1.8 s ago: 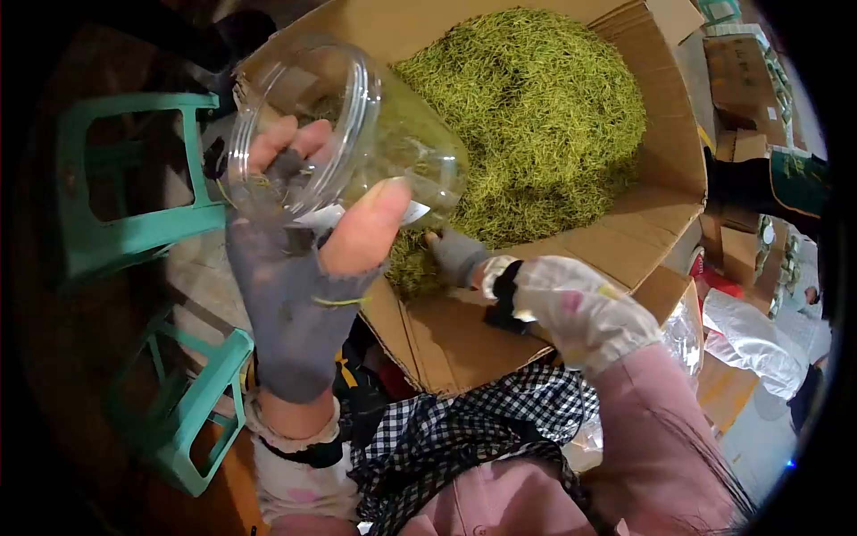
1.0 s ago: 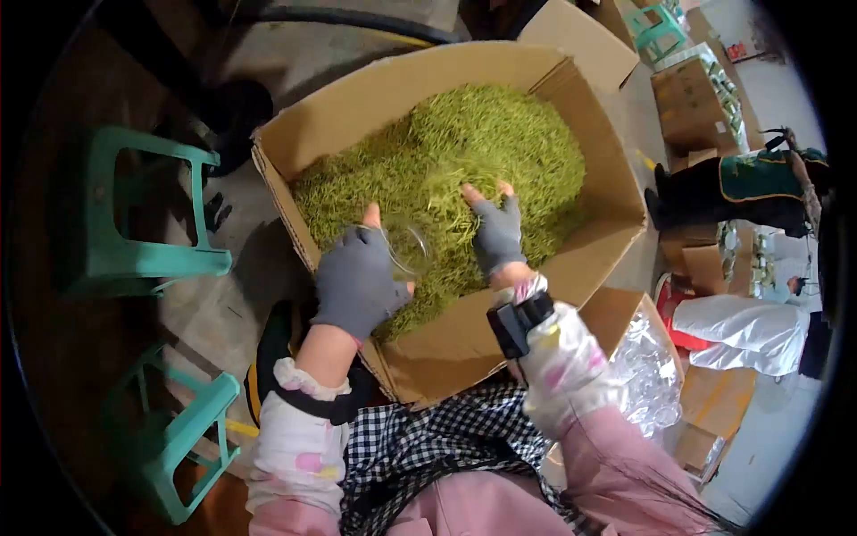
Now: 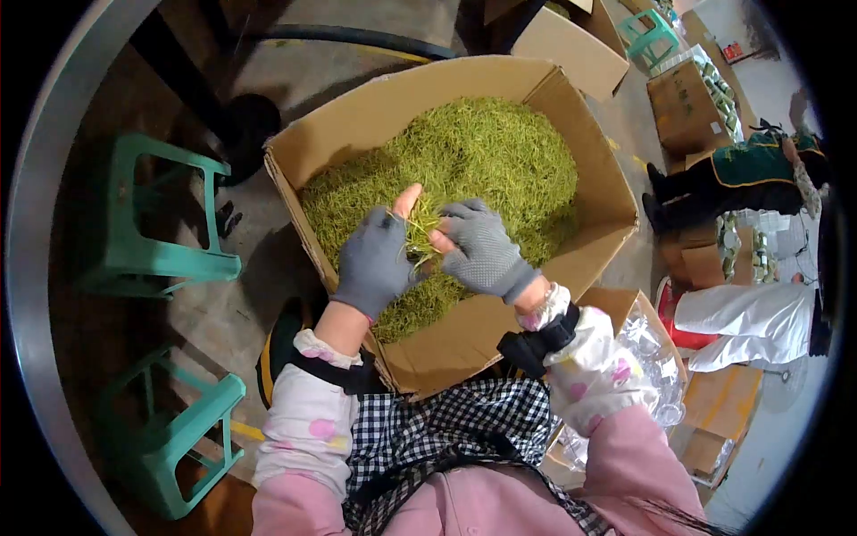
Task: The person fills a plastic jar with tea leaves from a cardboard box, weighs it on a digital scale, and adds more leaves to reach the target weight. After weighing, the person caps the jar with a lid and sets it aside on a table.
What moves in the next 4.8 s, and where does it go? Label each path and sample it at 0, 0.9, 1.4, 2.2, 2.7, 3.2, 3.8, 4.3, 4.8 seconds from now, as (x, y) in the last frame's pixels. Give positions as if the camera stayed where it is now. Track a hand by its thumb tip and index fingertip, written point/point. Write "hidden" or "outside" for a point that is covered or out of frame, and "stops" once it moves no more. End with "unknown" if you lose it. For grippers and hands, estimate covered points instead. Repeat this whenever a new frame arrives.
clear plastic jar with white label: (418, 241) (374, 185) (387, 202) (422, 228) (414, 213) (386, 188) (411, 228) (444, 254) (431, 250)
left hand: (427, 259)/(415, 191) (403, 213)/(362, 175) (402, 230)/(334, 162) (429, 251)/(421, 176) (425, 239)/(403, 187) (411, 206)/(373, 173) (420, 244)/(406, 171) (447, 274)/(446, 204) (440, 270)/(432, 205)
right hand: (435, 248)/(442, 233) (433, 285)/(434, 271) (422, 249)/(429, 243) (441, 223)/(451, 204) (430, 212)/(436, 201) (408, 285)/(427, 284) (465, 213)/(471, 216) (460, 221)/(473, 216) (456, 226)/(462, 206)

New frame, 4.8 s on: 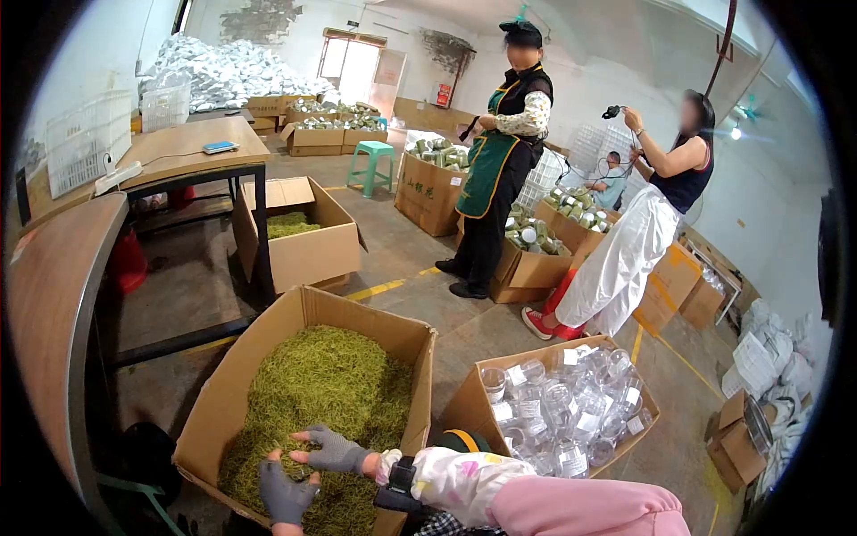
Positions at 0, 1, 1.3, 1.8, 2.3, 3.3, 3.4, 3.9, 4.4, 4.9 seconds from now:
clear plastic jar with white label: (295, 469) (300, 480) (281, 484) (354, 505) hidden hidden hidden hidden hidden hidden
clear plastic jar with white label: hidden hidden hidden hidden hidden hidden hidden hidden (555, 390) (282, 473)
left hand: (313, 476)/(276, 446) (318, 478)/(279, 451) (301, 486)/(246, 451) (370, 504)/(284, 454) unknown
right hand: (293, 448)/(296, 434) (309, 443)/(303, 430) (346, 431)/(337, 415) (368, 457)/(343, 419) (372, 406)/(357, 370) (490, 343)/(478, 336) (525, 337)/(517, 337) (516, 453)/(522, 444) (525, 398)/(521, 389) (300, 442)/(294, 437)

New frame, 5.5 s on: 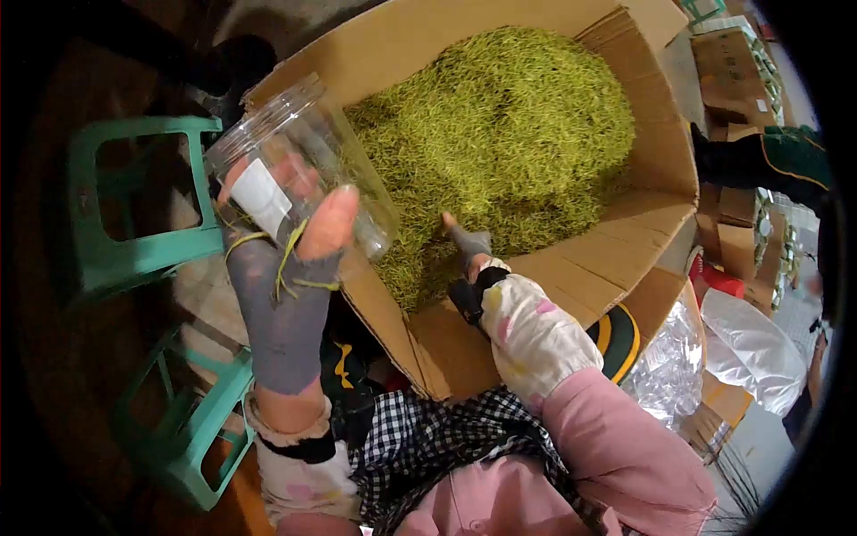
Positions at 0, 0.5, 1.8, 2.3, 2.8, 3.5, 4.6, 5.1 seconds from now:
clear plastic jar with white label: (305, 177) (328, 184) (355, 172) (353, 176) (360, 174) (362, 178) (485, 245) (487, 236)
left hand: (348, 192)/(259, 148) (380, 203)/(284, 150) (397, 207)/(318, 146) (400, 209)/(323, 146) (405, 209)/(329, 147) (422, 211)/(322, 142) (472, 278)/(458, 175) (482, 261)/(494, 144)
right hand: (446, 212)/(483, 234) (449, 253)/(454, 238) (444, 254)/(445, 238) (447, 268)/(444, 243) (422, 286)/(416, 264) (448, 257)/(481, 232) (546, 181)/(559, 169) (562, 228)/(554, 207)

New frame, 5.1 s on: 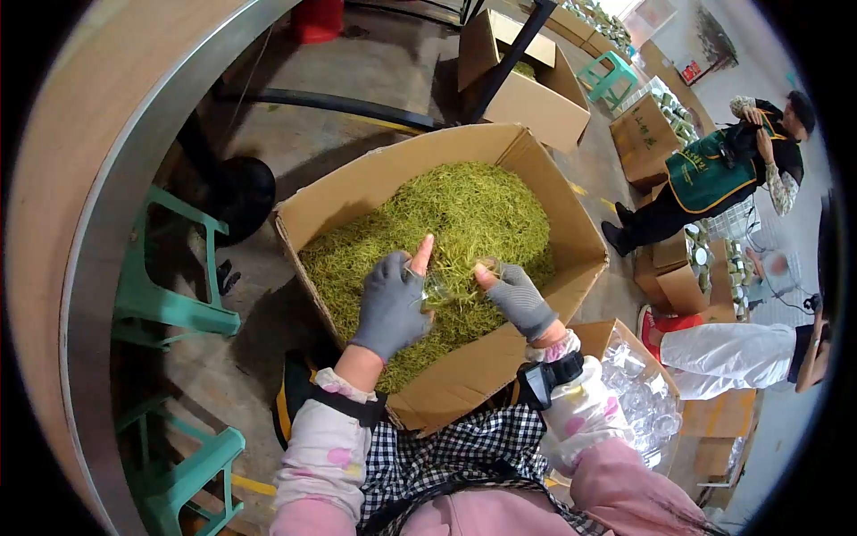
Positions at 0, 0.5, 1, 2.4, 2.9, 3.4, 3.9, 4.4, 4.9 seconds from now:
clear plastic jar with white label: (428, 285) (432, 277) (374, 241) (347, 236) (349, 237) (357, 238) (415, 263) (440, 298) (443, 299)
left hand: (429, 307)/(426, 233) (434, 300)/(423, 229) (392, 266)/(351, 218) (381, 256)/(325, 220) (385, 261)/(330, 220) (391, 259)/(342, 221) (423, 293)/(392, 237) (446, 318)/(433, 236) (443, 320)/(450, 255)
right hand: (469, 273)/(466, 267) (459, 277)/(458, 253) (446, 235)/(436, 229) (377, 292)/(374, 276) (388, 299)/(392, 277) (352, 334)/(348, 325) (431, 288)/(440, 266) (442, 269)/(466, 246) (452, 285)/(456, 278)

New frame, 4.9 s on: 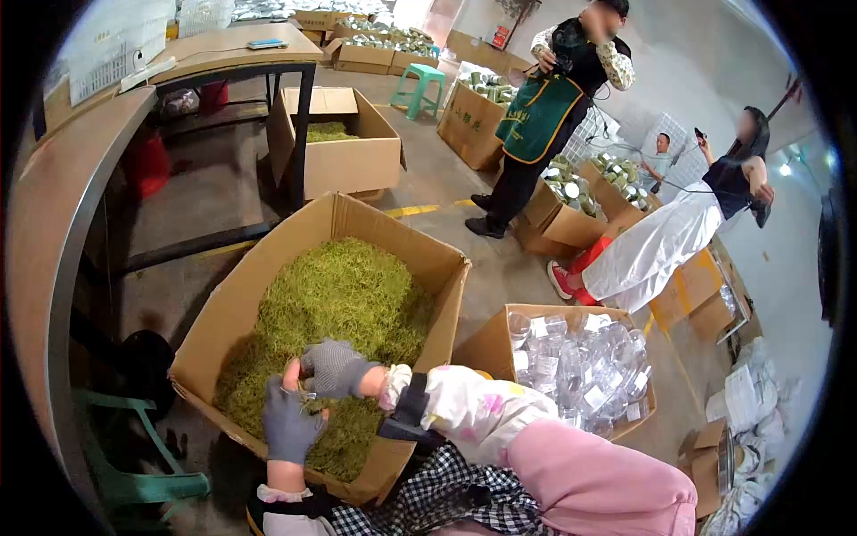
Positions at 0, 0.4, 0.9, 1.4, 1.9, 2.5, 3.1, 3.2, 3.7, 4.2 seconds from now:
clear plastic jar with white label: (308, 391) (276, 381) (210, 383) (216, 396) (215, 392) (223, 385) (243, 379) (258, 379) (299, 384) (225, 389)
left hand: (322, 406)/(289, 356) (302, 394)/(260, 364) (241, 383)/(185, 369) (239, 390)/(181, 380) (242, 388)/(185, 376) (252, 386)/(195, 371) (267, 393)/(214, 365) (277, 397)/(224, 362) (307, 403)/(270, 352) (268, 403)/(199, 383)
right hand: (307, 377)/(311, 369) (293, 359)/(295, 353) (312, 427)/(319, 391) (290, 429)/(276, 410) (298, 446)/(295, 442) (340, 463)/(337, 455) (320, 417)/(309, 403) (299, 372)/(307, 359) (294, 371)/(300, 361) (362, 350)/(371, 319)

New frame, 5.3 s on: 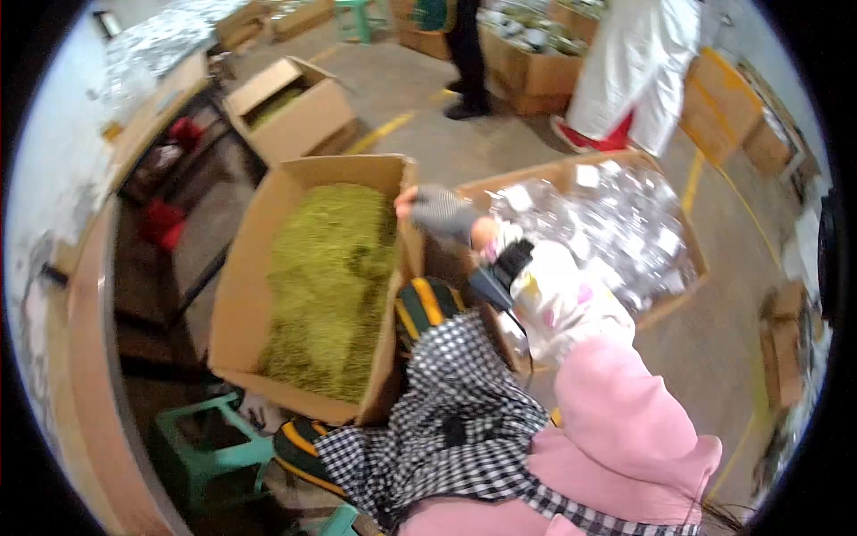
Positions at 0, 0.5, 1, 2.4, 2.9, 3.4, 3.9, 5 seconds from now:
clear plastic jar with white label: hidden (550, 232) (376, 207) (195, 377) (198, 375) (201, 384) (208, 373) (212, 366)
right hand: (401, 209)/(402, 206) (543, 250)/(557, 213) (394, 182)/(393, 183) (261, 364)/(256, 355) (294, 340)/(278, 324) (315, 356)/(309, 354) (331, 399)/(330, 389) (347, 325)/(345, 321)

